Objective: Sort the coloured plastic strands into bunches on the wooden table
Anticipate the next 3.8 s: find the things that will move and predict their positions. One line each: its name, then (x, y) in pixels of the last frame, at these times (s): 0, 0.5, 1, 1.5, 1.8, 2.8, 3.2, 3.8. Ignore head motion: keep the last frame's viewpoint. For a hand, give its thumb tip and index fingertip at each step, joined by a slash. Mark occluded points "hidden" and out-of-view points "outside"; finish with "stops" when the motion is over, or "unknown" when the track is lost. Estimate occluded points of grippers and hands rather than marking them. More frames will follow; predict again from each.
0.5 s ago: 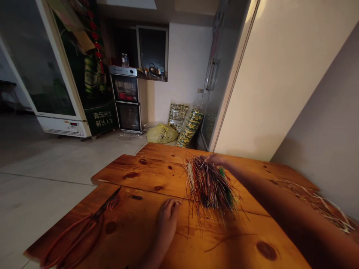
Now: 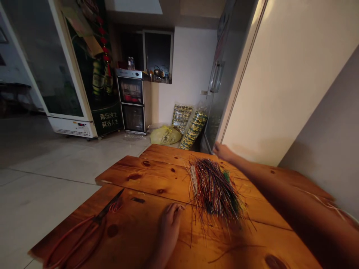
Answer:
small white strand scraps: hidden hidden (237, 171) (232, 181) (230, 181) (226, 151) (220, 150) (214, 150)

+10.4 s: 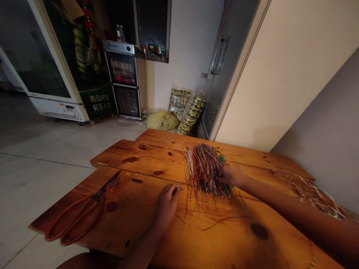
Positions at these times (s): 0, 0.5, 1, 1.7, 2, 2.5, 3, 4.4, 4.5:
right hand: (220, 178)/(224, 180) (226, 176)/(231, 180) (220, 177)/(221, 178) (222, 177)/(223, 179) (220, 178)/(222, 181) (226, 171)/(227, 176) (221, 176)/(220, 176) (224, 182)/(227, 184) (223, 183)/(225, 183)

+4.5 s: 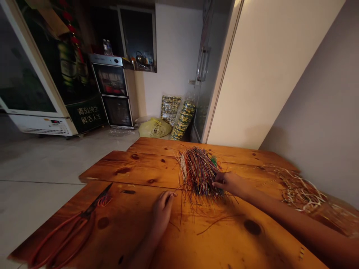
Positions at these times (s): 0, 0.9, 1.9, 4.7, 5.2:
left hand: (172, 194)/(175, 197) (216, 202)/(221, 183) (217, 201)/(221, 190) (179, 170)/(183, 167) unknown

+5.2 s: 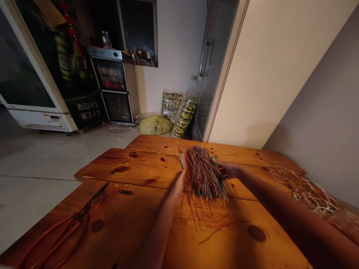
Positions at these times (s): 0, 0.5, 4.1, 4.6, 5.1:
bunch of multicoloured plastic strands: (202, 173) (202, 174) hidden hidden (223, 172)
right hand: (213, 160)/(216, 170) (206, 159)/(209, 169) unknown

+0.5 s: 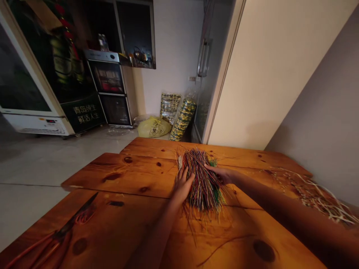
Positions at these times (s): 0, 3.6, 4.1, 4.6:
bunch of multicoloured plastic strands: (201, 179) hidden hidden (224, 177)

